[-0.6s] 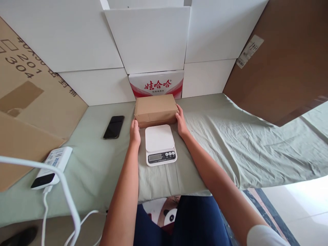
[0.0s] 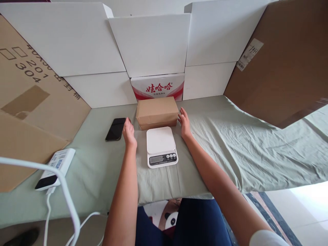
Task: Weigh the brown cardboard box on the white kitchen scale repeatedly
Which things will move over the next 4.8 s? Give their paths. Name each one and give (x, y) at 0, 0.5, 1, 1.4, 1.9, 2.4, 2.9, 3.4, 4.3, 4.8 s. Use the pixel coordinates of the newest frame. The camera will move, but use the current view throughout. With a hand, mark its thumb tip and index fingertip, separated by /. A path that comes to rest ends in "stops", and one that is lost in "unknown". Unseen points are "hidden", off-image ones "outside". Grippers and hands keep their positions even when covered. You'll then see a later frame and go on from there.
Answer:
small brown cardboard box: (157, 112) (157, 113) (158, 111) (159, 118) (156, 126) (157, 128) (157, 128) (157, 129) (157, 111) (157, 112)
left hand: (125, 121)/(128, 116) (130, 121)/(137, 117) (134, 121)/(140, 117) (133, 144)/(136, 130) (130, 152)/(132, 137) (130, 155)/(132, 140) (109, 155)/(111, 141) (125, 152)/(131, 140) (132, 120)/(138, 118) (131, 120)/(138, 117)
right hand: (182, 114)/(181, 107) (179, 115)/(176, 108) (177, 115)/(176, 106) (184, 134)/(185, 117) (182, 139)/(182, 122) (183, 139)/(182, 124) (202, 126)/(204, 117) (190, 132)/(185, 121) (176, 115)/(177, 106) (179, 113)/(176, 106)

